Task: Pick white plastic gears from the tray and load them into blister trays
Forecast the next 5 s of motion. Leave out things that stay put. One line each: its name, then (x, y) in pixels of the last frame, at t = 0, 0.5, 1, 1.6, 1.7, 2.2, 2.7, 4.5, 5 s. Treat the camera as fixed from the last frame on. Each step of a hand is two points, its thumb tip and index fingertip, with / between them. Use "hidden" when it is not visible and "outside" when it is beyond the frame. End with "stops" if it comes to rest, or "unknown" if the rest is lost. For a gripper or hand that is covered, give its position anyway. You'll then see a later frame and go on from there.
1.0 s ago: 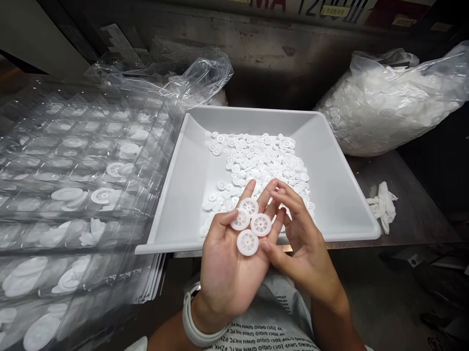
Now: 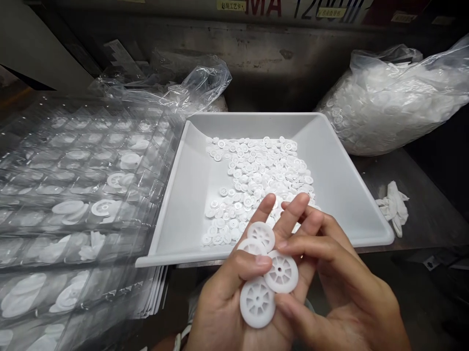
handful of white plastic gears: (265, 272) (268, 275) (267, 273) (260, 260) (254, 255) (258, 268) (273, 264) hidden (258, 237)
left hand: (270, 254)/(276, 200) (293, 282)/(277, 219) (281, 290)/(276, 227) (241, 219)/(265, 193) (234, 218)/(257, 194) (232, 222)/(267, 194) (253, 222)/(282, 195) (207, 208)/(209, 221) (250, 208)/(264, 190)
right hand: (275, 290)/(282, 255) (280, 298)/(286, 261) (279, 294)/(285, 264) (284, 273)/(286, 246) (290, 268)/(288, 239) (296, 274)/(293, 240) unknown

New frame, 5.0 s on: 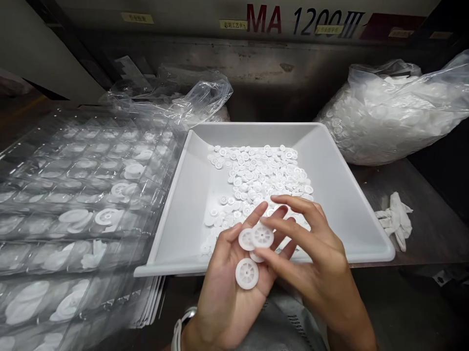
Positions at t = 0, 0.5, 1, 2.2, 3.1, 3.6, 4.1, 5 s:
handful of white plastic gears: (253, 252) (178, 295) (49, 191) (96, 225) hidden hidden hidden hidden
handful of white plastic gears: hidden hidden hidden hidden hidden hidden (317, 207) (244, 214)
left hand: (246, 222)/(261, 204) (188, 254)/(183, 263) (55, 164)/(69, 171) (85, 229)/(90, 220) unknown
right hand: (263, 250)/(262, 225) (310, 250)/(315, 274) (309, 238)/(313, 248) (298, 233)/(294, 248) (292, 221)/(288, 206) (303, 239)/(304, 232) (304, 211)/(309, 212) (246, 220)/(236, 201)

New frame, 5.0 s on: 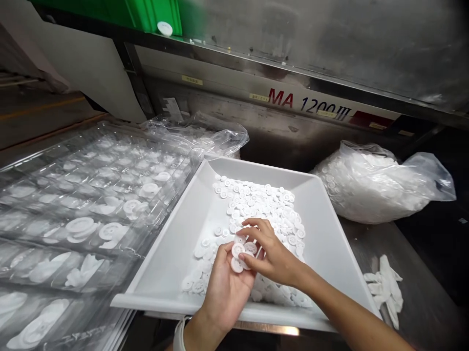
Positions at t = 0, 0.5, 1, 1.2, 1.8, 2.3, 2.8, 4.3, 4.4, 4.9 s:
left hand: (239, 240)/(244, 230) (247, 240)/(249, 227) (247, 241)/(250, 225) (249, 242)/(250, 223) (243, 242)/(249, 221) (241, 243)/(246, 222) (240, 241)/(246, 222) (238, 239)/(242, 219) (237, 239)/(241, 220) (236, 238)/(246, 222)
right hand: (243, 260)/(237, 238) (255, 238)/(249, 233) (257, 245)/(252, 245) (256, 245)/(255, 236) (257, 246)/(255, 231) (260, 248)/(256, 233) (259, 251)/(254, 236) (259, 262)/(251, 255) (260, 254)/(254, 247) (268, 222)/(266, 218)

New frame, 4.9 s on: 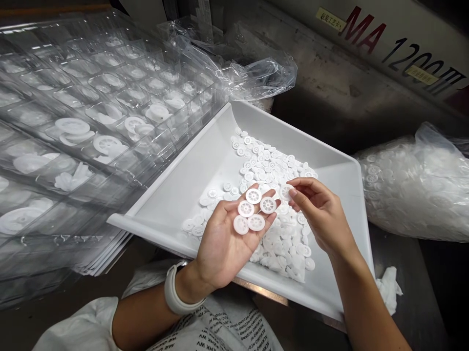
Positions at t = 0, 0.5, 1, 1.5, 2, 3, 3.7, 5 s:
handful of white plastic gears: (253, 212) (254, 212) (251, 216) (254, 212) (252, 218) (245, 215) (245, 214) (242, 213)
single white plastic gear: hidden hidden hidden hidden hidden (247, 229) (249, 226) (297, 199)
left hand: (247, 197)/(260, 184) (247, 198)/(259, 183) (250, 203)/(253, 191) (263, 213)/(263, 189) (242, 203)/(255, 190) (236, 207)/(244, 186) (235, 199)/(244, 187) (232, 203)/(245, 184)
right hand: (289, 191)/(287, 186) (282, 196)/(279, 193) (276, 214)/(277, 206) (271, 209)/(272, 201) (276, 195)/(274, 193) (282, 188)/(262, 187) (256, 241)/(257, 183) (298, 197)/(294, 199)

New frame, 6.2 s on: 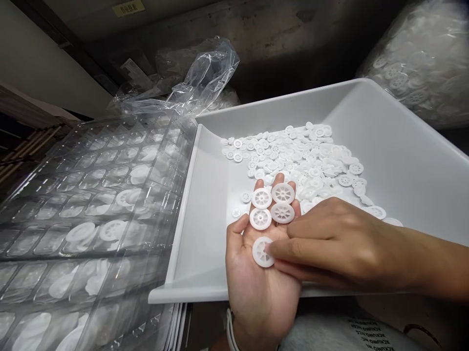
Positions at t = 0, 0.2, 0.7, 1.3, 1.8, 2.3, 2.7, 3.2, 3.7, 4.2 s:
single white plastic gear: hidden hidden hidden hidden hidden hidden (321, 187) (318, 188) (317, 198) (316, 208)
left hand: (254, 210)/(260, 182) (255, 211)/(262, 182) (254, 213)/(258, 185) (247, 207)/(265, 179) (245, 210)/(259, 181) (247, 210)/(249, 187) (247, 210)/(248, 184) (243, 207)/(247, 187) (248, 214)/(247, 193) (252, 212)/(251, 187)
right hand: (287, 259)/(286, 262) (291, 253)/(290, 265) (294, 262)/(294, 273) (300, 261)/(291, 275) (301, 260)/(292, 277) (290, 214)/(286, 207) (284, 205)/(277, 182) (293, 204)/(272, 182) (292, 219)/(270, 201) (284, 224)/(277, 219)

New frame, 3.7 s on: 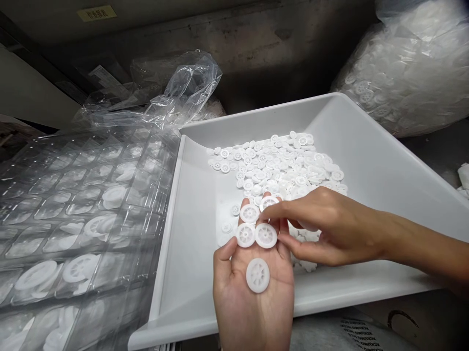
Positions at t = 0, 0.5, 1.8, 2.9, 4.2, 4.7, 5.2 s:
single white plastic gear: (306, 216) (306, 226) hidden (308, 200) hidden hidden hidden
left hand: (239, 234)/(237, 209) (243, 232)/(241, 203) (238, 228)/(236, 201) (241, 232)/(244, 195) (237, 230)/(245, 198) (240, 226)/(254, 193) (233, 227)/(244, 194)
right hand: (284, 238)/(261, 220) (277, 244)/(269, 238) (272, 217)/(280, 229) (274, 210)/(274, 208) (280, 245)/(272, 232) (297, 293)/(271, 278) (294, 303)/(275, 293)

